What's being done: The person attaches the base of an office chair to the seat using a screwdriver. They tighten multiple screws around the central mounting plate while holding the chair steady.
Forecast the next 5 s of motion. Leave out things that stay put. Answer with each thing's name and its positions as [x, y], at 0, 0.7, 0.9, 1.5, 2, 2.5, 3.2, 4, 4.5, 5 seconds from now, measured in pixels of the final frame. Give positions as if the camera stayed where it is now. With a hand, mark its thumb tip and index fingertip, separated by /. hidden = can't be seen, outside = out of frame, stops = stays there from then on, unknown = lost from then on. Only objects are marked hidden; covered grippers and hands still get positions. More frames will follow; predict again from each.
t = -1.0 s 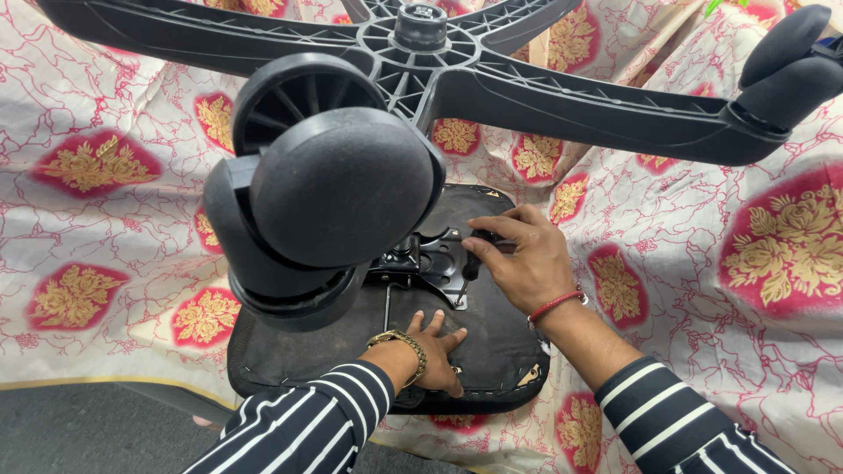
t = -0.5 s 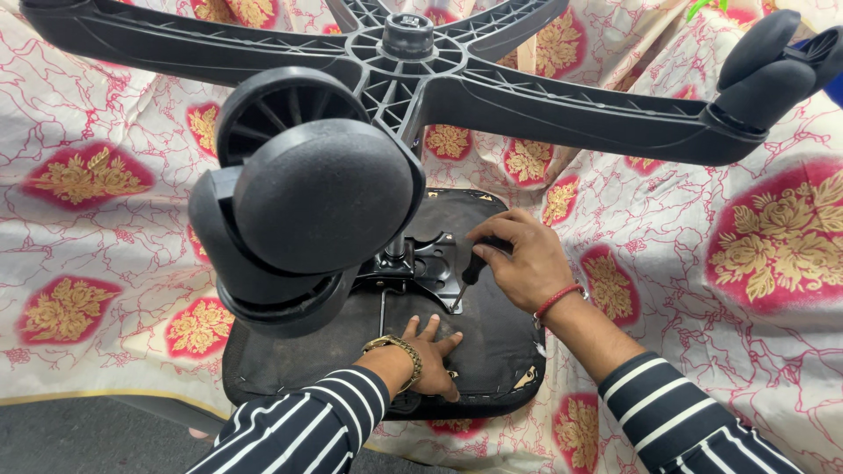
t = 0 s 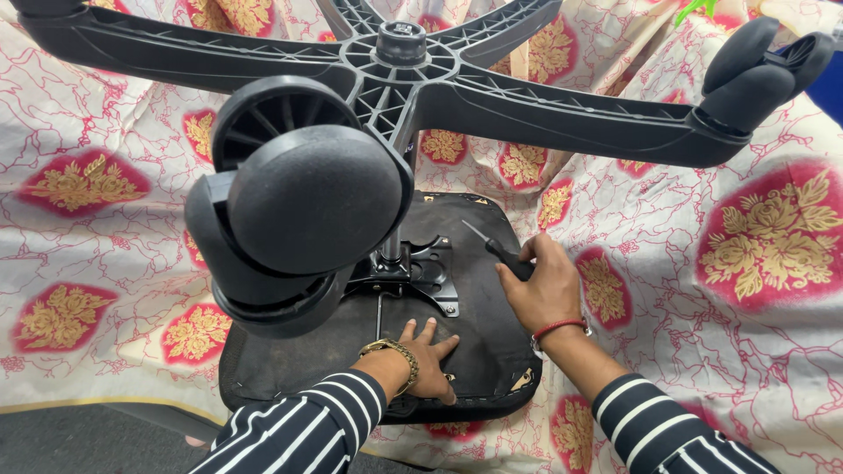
black-handled screwdriver: [499, 250] [492, 274] stops
right hand: [500, 265]/[527, 256] [464, 306]/[467, 300] [451, 310]/[452, 301] [454, 310]/[448, 308] [451, 310]/[456, 303] [462, 314]/[448, 310] [457, 310]/[447, 307] stops

